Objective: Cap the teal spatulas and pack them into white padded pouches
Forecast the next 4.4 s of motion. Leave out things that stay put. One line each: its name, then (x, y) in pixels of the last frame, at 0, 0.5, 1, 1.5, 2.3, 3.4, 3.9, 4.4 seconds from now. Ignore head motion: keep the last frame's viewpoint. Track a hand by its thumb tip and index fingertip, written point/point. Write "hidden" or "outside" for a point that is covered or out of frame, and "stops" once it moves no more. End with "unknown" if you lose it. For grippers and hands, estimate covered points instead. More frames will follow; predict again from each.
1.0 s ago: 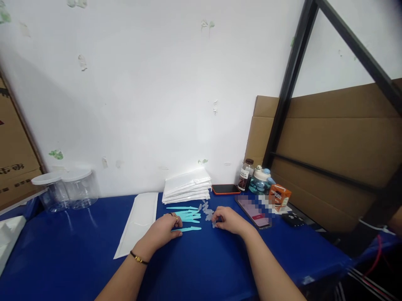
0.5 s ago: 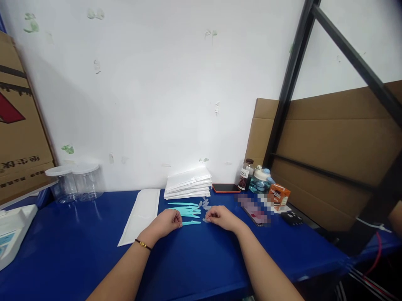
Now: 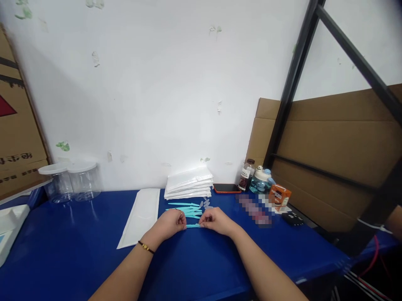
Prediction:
teal spatula: (190, 226) (189, 242) stops
teal spatula: hidden hidden hidden (193, 218) (195, 221) (191, 234) stops
left hand: (186, 228)/(184, 228) (183, 217)/(186, 213) (184, 218)/(183, 218) (185, 217)/(185, 219) (187, 221)/(187, 223) (184, 213)/(190, 209) (186, 210)/(186, 213) (189, 222)/(188, 226)
right hand: (202, 225)/(200, 225) (216, 214)/(212, 214) (215, 220)/(213, 217) (210, 220)/(208, 219) (208, 221)/(205, 220) (211, 213)/(207, 210) (211, 214)/(208, 215) (212, 221)/(210, 222)

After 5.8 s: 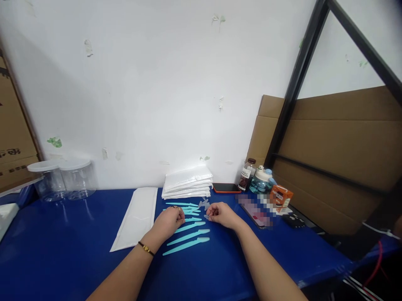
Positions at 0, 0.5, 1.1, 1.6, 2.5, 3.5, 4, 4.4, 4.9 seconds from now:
left hand: (183, 220)/(182, 221) (186, 221)/(187, 221) (181, 214)/(180, 217) (182, 211)/(182, 215) (181, 213)/(183, 209) (187, 218)/(185, 218) (189, 221)/(191, 218) (190, 221)/(192, 217) (180, 212)/(180, 213)
right hand: (208, 221)/(207, 217) (207, 217)/(203, 217) (209, 207)/(207, 209) (206, 208)/(204, 211) (211, 209)/(207, 209) (201, 218)/(200, 217) (206, 209)/(202, 208) (207, 207)/(207, 210) (207, 207)/(207, 206)

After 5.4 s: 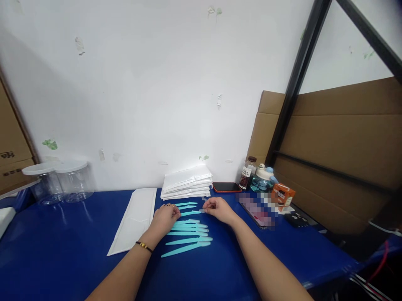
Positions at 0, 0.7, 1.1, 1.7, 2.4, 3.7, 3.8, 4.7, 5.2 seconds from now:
teal spatula: (188, 213) (190, 221) (190, 221) (190, 221) (190, 221) hidden hidden hidden hidden
teal spatula: (187, 207) (185, 216) (186, 215) (186, 212) (188, 216) (188, 220) (188, 220) (188, 220) hidden
teal spatula: (185, 203) (185, 203) (185, 203) (185, 203) (185, 203) (187, 211) (187, 211) (185, 213) (189, 215)
left hand: (179, 213)/(178, 216) (179, 214)/(178, 213) (177, 215)/(177, 215) (178, 213)/(178, 214) (182, 215)/(181, 216) (174, 213)/(174, 216) (174, 214)/(174, 216) (172, 215)/(172, 216) (186, 220)/(183, 212)
right hand: (204, 211)/(204, 209) (208, 203)/(206, 203) (208, 207)/(202, 204) (201, 210)/(198, 211) (199, 211)/(195, 212) (206, 213)/(205, 209) (206, 213)/(205, 209) (205, 213)/(204, 210) (202, 213)/(200, 210)

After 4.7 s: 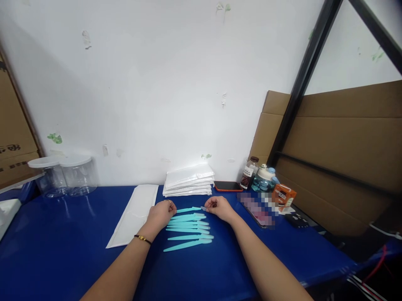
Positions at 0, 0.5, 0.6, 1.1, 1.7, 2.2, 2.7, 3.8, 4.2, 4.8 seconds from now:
white padded pouch: (134, 215) (134, 215) (134, 215) (134, 215) (134, 215) (132, 214) (158, 252) (189, 292) (192, 286) (184, 256)
bunch of teal spatulas: hidden hidden (194, 228) (198, 220) (199, 204) (208, 209) hidden (217, 182) hidden hidden
left hand: (174, 212)/(174, 213) (187, 217)/(185, 209) (194, 235)/(191, 207) (192, 229)/(194, 221) (202, 217)/(201, 202) (149, 217)/(133, 197) (150, 250)/(171, 220) (185, 259)/(219, 218) (183, 241)/(218, 220) (182, 225)/(207, 236)
right hand: (207, 211)/(206, 208) (204, 211)/(202, 208) (206, 208)/(204, 203) (211, 201)/(210, 197) (193, 200)/(188, 200) (200, 199)/(199, 201) unknown

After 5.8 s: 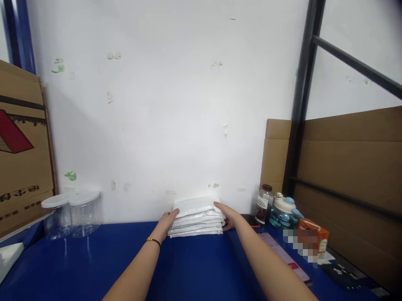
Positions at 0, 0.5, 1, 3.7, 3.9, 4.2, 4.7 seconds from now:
stack of white padded pouches: (197, 220) (166, 238) (159, 243) (137, 233) (151, 237) (156, 249) (137, 249)
right hand: (214, 203)/(214, 214) (190, 233)/(183, 246) (178, 242)/(169, 257) (147, 218)/(157, 211) (178, 214)/(177, 215) (182, 236)/(182, 235) (167, 231)/(173, 224)

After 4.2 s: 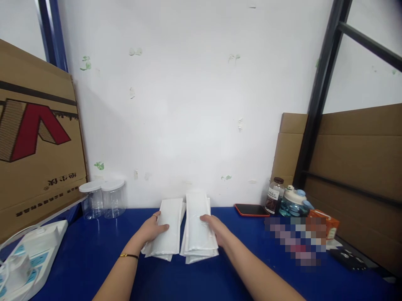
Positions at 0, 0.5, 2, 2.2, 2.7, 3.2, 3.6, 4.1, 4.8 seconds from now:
stack of white padded pouches: (182, 227) (166, 227) (153, 227) (153, 227) (162, 229) stops
white padded pouch: hidden hidden (224, 228) (225, 228) (207, 238) (203, 251) (212, 215) (208, 218) (200, 215)
left hand: (167, 225)/(161, 213) (155, 219)/(147, 210) (178, 234)/(182, 222) (178, 234)/(182, 222) (210, 222)/(220, 231) (202, 210)/(230, 248) (210, 184)/(214, 192) (203, 210)/(196, 193) (188, 190)/(183, 182)
right hand: (201, 219)/(200, 219) (187, 214)/(192, 209) (230, 216)/(235, 222) (230, 216)/(235, 223) (216, 225)/(211, 221) (232, 209)/(227, 216) (230, 213)/(229, 220) (232, 213)/(228, 219) (228, 229)/(225, 226)

